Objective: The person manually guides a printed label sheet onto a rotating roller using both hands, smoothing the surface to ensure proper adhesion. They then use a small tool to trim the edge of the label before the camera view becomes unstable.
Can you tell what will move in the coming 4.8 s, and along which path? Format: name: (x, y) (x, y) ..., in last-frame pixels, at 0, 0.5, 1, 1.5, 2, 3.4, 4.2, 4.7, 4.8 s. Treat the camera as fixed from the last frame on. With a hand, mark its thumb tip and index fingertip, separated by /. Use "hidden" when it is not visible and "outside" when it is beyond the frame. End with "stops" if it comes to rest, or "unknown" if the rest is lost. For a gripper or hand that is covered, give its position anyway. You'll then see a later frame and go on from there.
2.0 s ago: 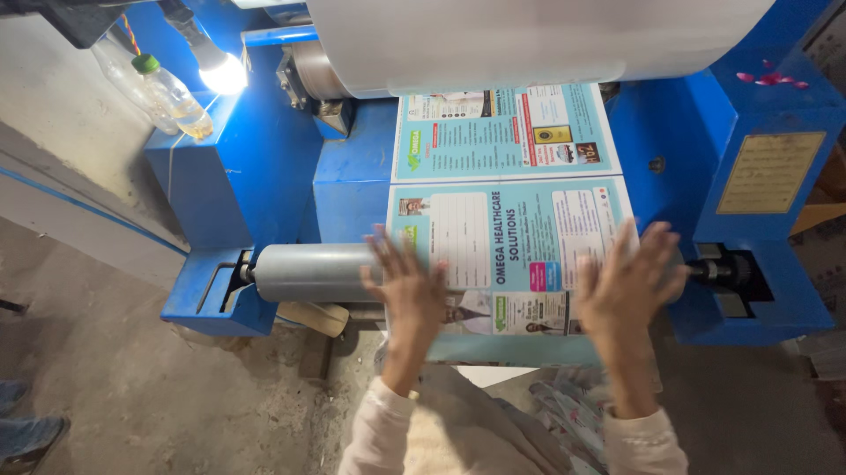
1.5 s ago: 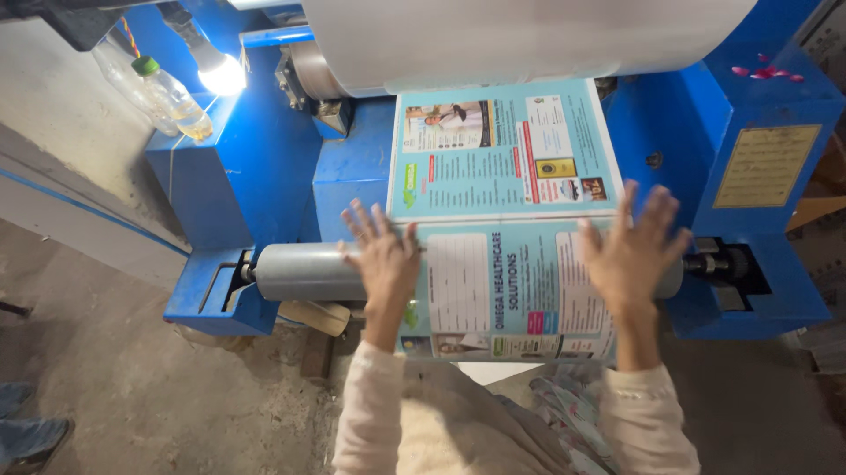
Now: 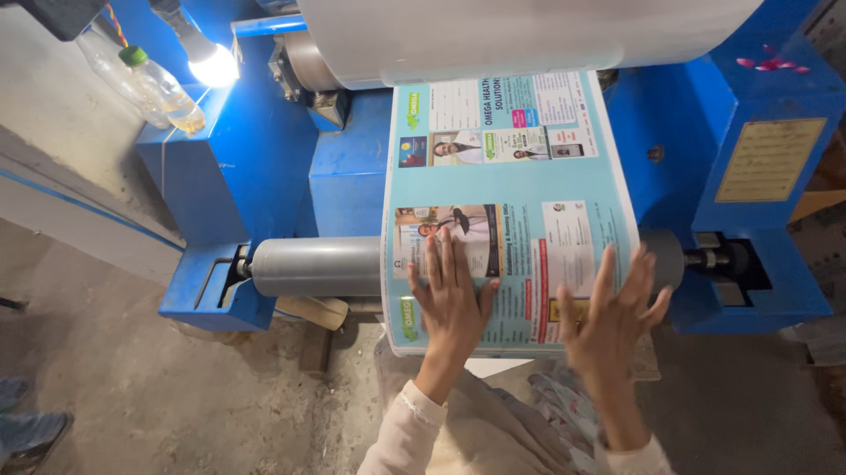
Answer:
left hand: (495, 279)/(454, 241) (502, 332)/(455, 292) (494, 206)/(474, 182) (490, 259)/(466, 230) (476, 303)/(468, 278) (493, 315)/(462, 281) (492, 216)/(444, 181) (485, 268)/(455, 233) (479, 277)/(457, 243)
right hand: (563, 292)/(613, 251) (511, 254)/(532, 215) (510, 302)/(534, 264) (519, 250)/(534, 221) (486, 260)/(505, 221) (484, 216)/(501, 179) (522, 298)/(543, 261) (468, 273)/(483, 228) (456, 256)/(470, 211)

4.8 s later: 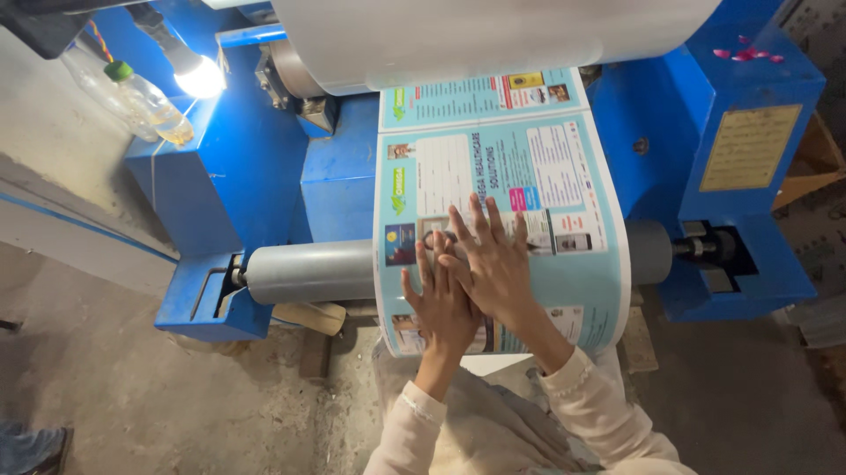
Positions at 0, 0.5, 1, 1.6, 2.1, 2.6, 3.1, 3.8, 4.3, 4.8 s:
left hand: (470, 273)/(445, 239) (481, 321)/(443, 288) (493, 227)/(438, 196) (500, 296)/(456, 260) (527, 243)/(486, 194) (509, 205)/(464, 159) (520, 268)/(465, 214) (507, 212)/(478, 151) (501, 280)/(474, 208) (504, 327)/(485, 263)
right hand: (446, 254)/(457, 207) (544, 222)/(569, 184) (560, 283)/(583, 248) (438, 233)/(441, 187) (536, 189)/(553, 150) (547, 246)/(568, 200) (466, 203)/(467, 162) (550, 254)/(562, 209) (556, 248)/(562, 192) (505, 254)/(505, 204)

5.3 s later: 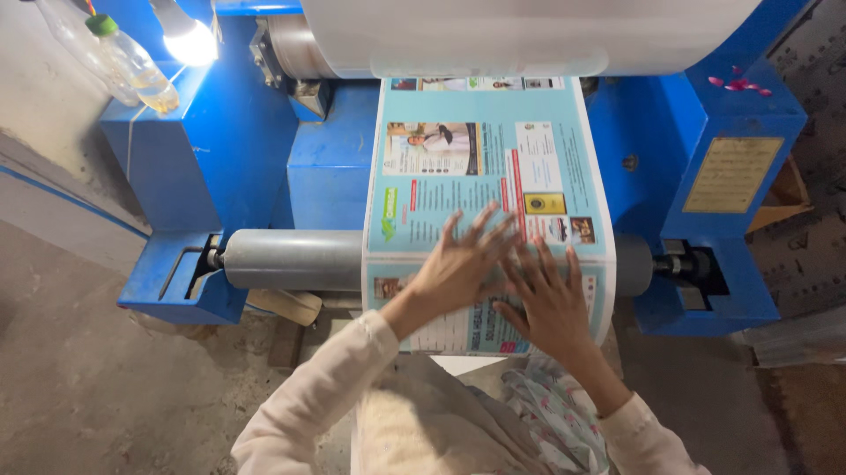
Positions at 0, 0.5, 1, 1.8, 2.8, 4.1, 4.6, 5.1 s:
left hand: (511, 290)/(516, 229) (492, 235)/(475, 189) (438, 236)/(424, 191) (431, 227)/(386, 190) (453, 312)/(404, 265) (495, 315)/(447, 259) (509, 242)/(480, 192) (432, 216)/(408, 181)
right hand: (496, 303)/(504, 255) (493, 230)/(500, 187) (521, 241)/(529, 198) (541, 239)/(580, 198) (472, 252)/(491, 210) (467, 211)/(488, 173) (480, 285)/(494, 245) (473, 337)/(485, 291)

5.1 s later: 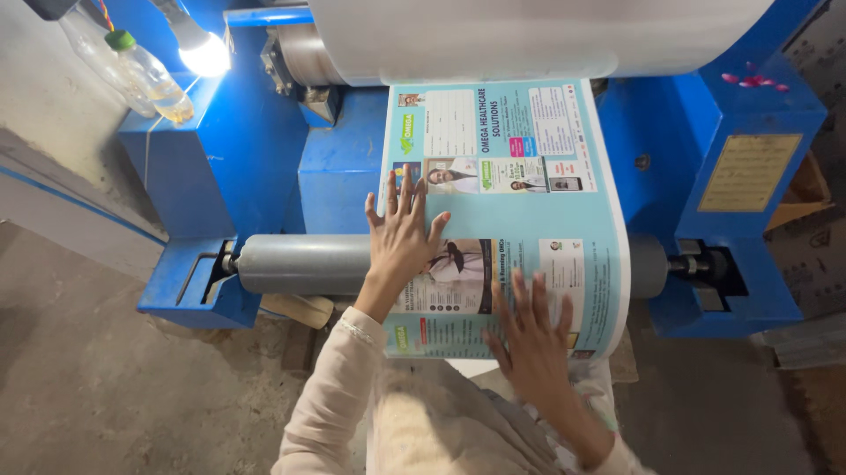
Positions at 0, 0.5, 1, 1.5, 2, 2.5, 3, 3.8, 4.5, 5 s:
left hand: (444, 213)/(419, 179) (439, 263)/(414, 223) (559, 292)/(541, 232) (436, 249)/(402, 211) (435, 305)/(402, 269) (557, 306)/(540, 250) (420, 275)/(393, 240) (441, 357)/(403, 324) (529, 368)/(524, 313) (477, 241)/(456, 199)
right hand: (486, 332)/(497, 286) (533, 198)/(551, 161) (572, 251)/(611, 215) (534, 313)/(572, 264) (510, 205)/(535, 164) (568, 278)/(605, 240) (550, 332)/(587, 293) (556, 275)/(583, 238) (533, 319)/(516, 256) (494, 272)/(509, 231)

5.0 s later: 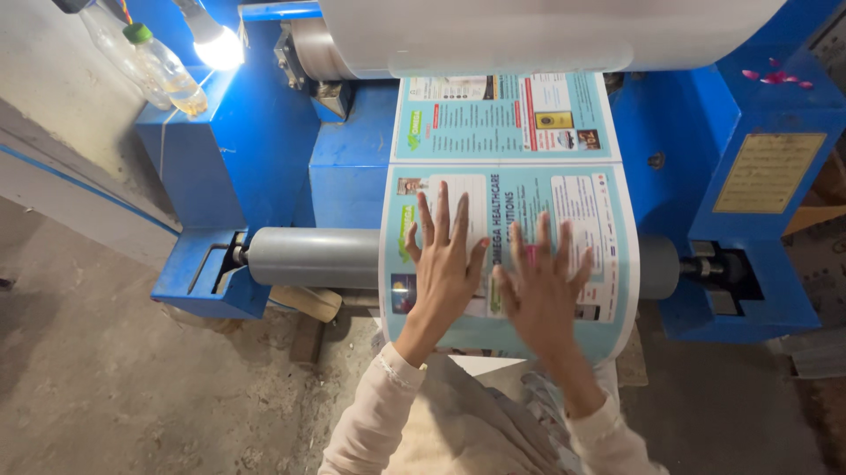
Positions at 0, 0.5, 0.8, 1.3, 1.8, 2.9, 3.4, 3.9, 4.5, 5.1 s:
left hand: (484, 241)/(464, 197) (501, 210)/(462, 165) (499, 242)/(449, 200) (500, 294)/(448, 246) (525, 306)/(494, 250) (462, 288)/(424, 246) (463, 329)/(424, 288) (478, 212)/(436, 163) (452, 293)/(418, 251) (478, 351)/(421, 299)
right hand: (501, 272)/(517, 230) (498, 300)/(517, 261) (501, 330)/(522, 287) (476, 223)/(479, 176) (557, 254)/(582, 212) (460, 246)/(471, 189) (571, 245)/(607, 198) (573, 305)/(611, 265) (429, 303)/(437, 244) (559, 256)/(595, 212)

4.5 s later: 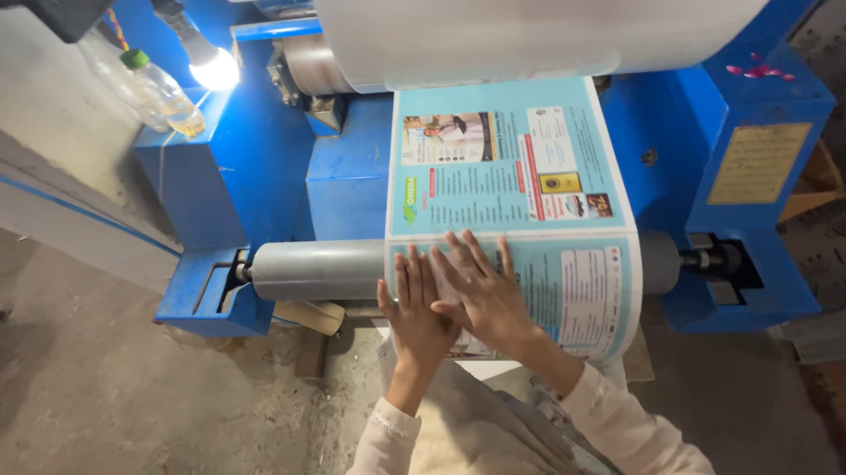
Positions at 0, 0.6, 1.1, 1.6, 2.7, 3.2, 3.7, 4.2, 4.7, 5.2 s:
left hand: (458, 295)/(422, 255) (488, 349)/(428, 302) (477, 216)/(421, 176) (482, 286)/(429, 242) (611, 302)/(592, 232) (445, 275)/(397, 241) (452, 341)/(397, 312) (546, 301)/(529, 248) (438, 291)/(410, 258) (452, 342)/(417, 311)
right hand: (436, 306)/(441, 246) (561, 251)/(592, 205) (572, 300)/(602, 260) (469, 312)/(476, 255) (580, 317)/(603, 281) (600, 323)/(585, 323) (496, 231)/(528, 178) (527, 293)/(543, 252) (494, 357)/(505, 316) (557, 210)/(590, 164)

